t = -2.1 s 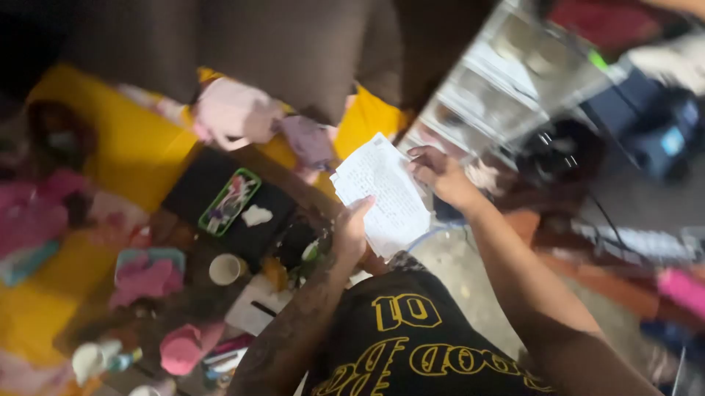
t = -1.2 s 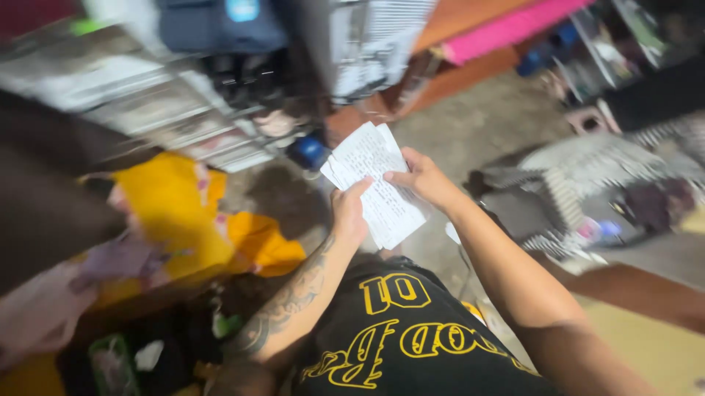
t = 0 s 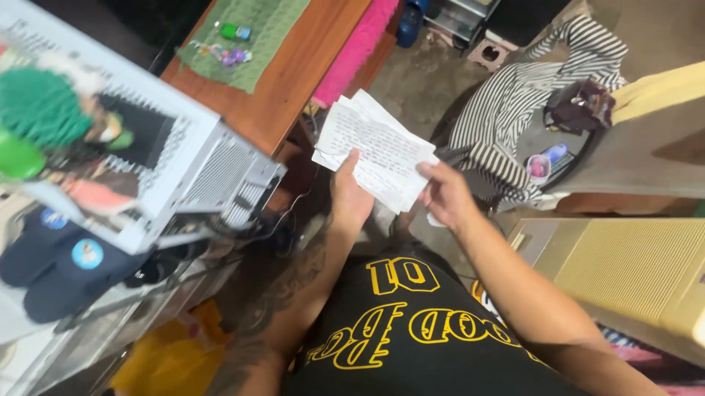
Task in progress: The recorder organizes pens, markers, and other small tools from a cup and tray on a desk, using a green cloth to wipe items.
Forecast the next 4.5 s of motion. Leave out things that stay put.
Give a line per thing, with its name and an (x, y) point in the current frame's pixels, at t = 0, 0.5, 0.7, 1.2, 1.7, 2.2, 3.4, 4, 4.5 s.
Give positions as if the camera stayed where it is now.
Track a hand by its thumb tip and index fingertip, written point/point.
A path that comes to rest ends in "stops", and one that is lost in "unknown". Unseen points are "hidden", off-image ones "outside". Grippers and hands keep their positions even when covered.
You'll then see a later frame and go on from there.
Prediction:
stack of handwritten white papers: (374, 150) (455, 23) outside outside outside outside outside outside outside
left hand: (355, 153)/(363, 136) (413, 85)/(405, 69) (413, 73)/(404, 54) (374, 24)/(368, 12) outside (304, 18)/(298, 27) outside outside outside
right hand: (423, 166)/(410, 157) (465, 69)/(453, 64) (463, 45)/(451, 41) outside outside outside outside outside outside

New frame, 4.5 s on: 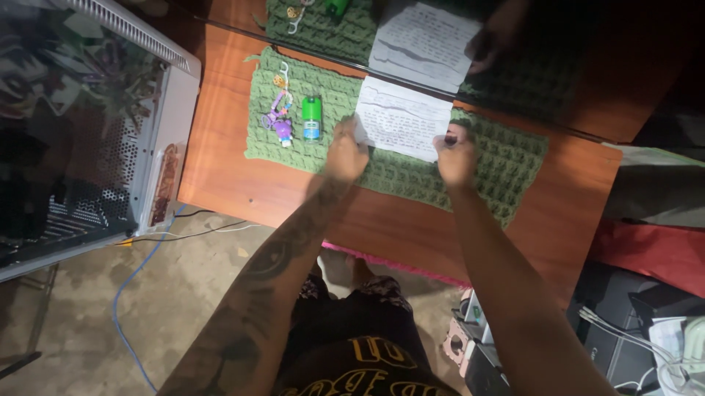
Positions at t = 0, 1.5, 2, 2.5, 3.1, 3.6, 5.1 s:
stack of handwritten white papers: (404, 119) (142, 365) hidden hidden hidden hidden hidden
left hand: (360, 141)/(352, 116) outside outside outside outside outside outside
right hand: (436, 139)/(446, 128) outside outside outside outside outside outside

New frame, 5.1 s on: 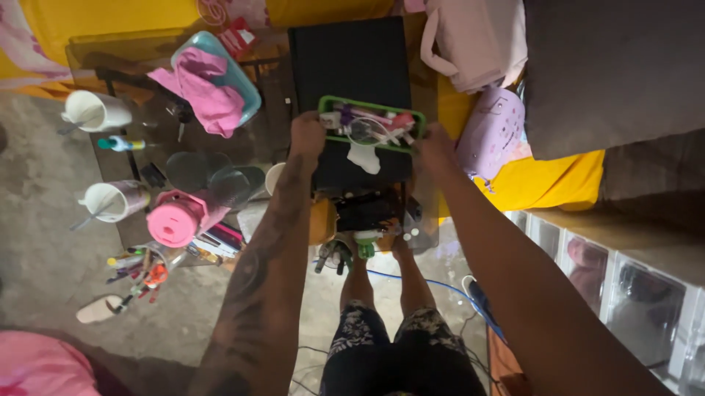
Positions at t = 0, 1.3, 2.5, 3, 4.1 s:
green plastic basket of small items: (370, 124) outside outside outside outside
small red packet: (402, 120) outside outside outside outside
left hand: (321, 125)/(328, 118) outside outside outside outside
right hand: (417, 142)/(424, 132) outside outside outside outside

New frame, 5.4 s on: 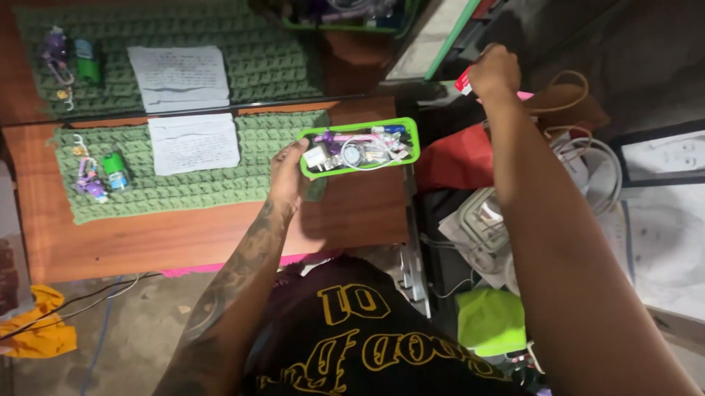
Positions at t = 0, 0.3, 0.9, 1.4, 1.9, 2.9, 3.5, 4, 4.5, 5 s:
stack of handwritten white papers: (194, 144) (194, 144) (194, 144) (194, 144) (194, 144) (194, 144) (194, 144) (200, 137) (201, 144) (237, 171)
green plastic basket of small items: (358, 148) (341, 151) (273, 183) (288, 186) (319, 148) (240, 183) (158, 175) (155, 193) (162, 178) (180, 149)
left hand: (304, 142)/(312, 138) (285, 147)/(293, 145) (212, 182)/(224, 179) (227, 184)/(247, 184) (264, 145)/(274, 146) (181, 197)/(189, 185) (96, 195)/(111, 184) (100, 221)/(114, 209) (103, 203)/(117, 196) (120, 164)/(139, 158)
right hand: (481, 63)/(479, 62) (483, 44)/(485, 39) (319, 161)/(312, 160) (331, 167)/(328, 162) (365, 135)/(359, 130) (278, 163)/(281, 155) (196, 161)/(198, 152) (234, 139)/(245, 136) (241, 151)/(246, 149) (285, 160)/(290, 157)

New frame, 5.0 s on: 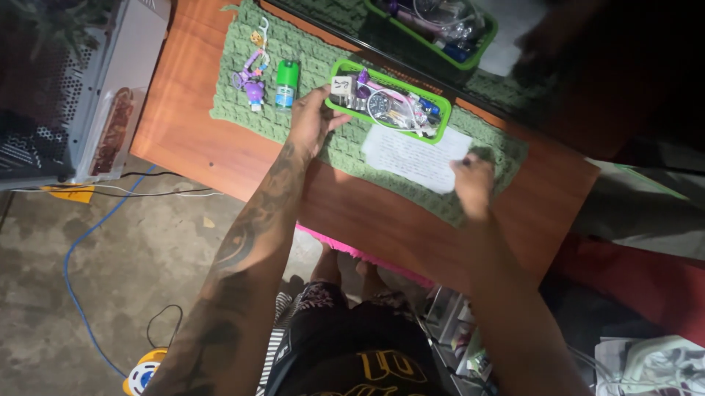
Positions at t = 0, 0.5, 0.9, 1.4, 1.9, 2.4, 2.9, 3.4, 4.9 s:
stack of handwritten white papers: (418, 155) (443, 156) (445, 156) (449, 151) (452, 150) (418, 143) (418, 143) (418, 143) (482, 153)
green plastic basket of small items: (389, 102) (384, 94) (383, 96) (376, 86) (377, 87) (378, 86) (375, 84) stops
left hand: (324, 85)/(340, 87) (324, 74)/(337, 78) (326, 75)/(341, 79) (318, 68)/(333, 71) (320, 77)/(317, 73) (331, 85)/(328, 77) (324, 85)/(313, 70) (347, 127)/(345, 126) (430, 150)/(420, 153)
right hand: (455, 164)/(460, 164) (477, 164)/(485, 166) (478, 165)/(484, 163) (480, 164)/(487, 160) (479, 159)/(482, 152) (398, 121)/(415, 99) (392, 116)/(401, 103) (472, 123)/(478, 117) (506, 149)/(507, 152)

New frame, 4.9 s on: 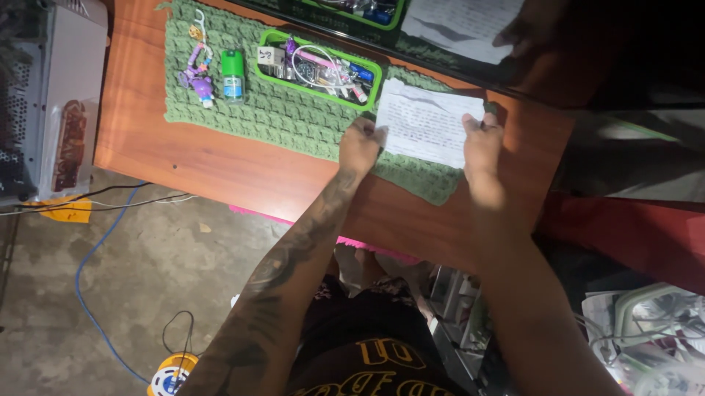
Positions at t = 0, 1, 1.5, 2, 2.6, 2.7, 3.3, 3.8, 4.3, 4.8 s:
left hand: (386, 128)/(378, 132) (375, 177)/(375, 158) (360, 215)/(352, 188) (245, 276)/(224, 253) (29, 392)/(7, 387) outside outside outside outside outside
right hand: (465, 116)/(467, 119) (449, 149)/(473, 131) (412, 208)/(431, 179) (278, 254)/(278, 209) (48, 355)/(12, 325) (11, 369)/outside outside outside outside outside

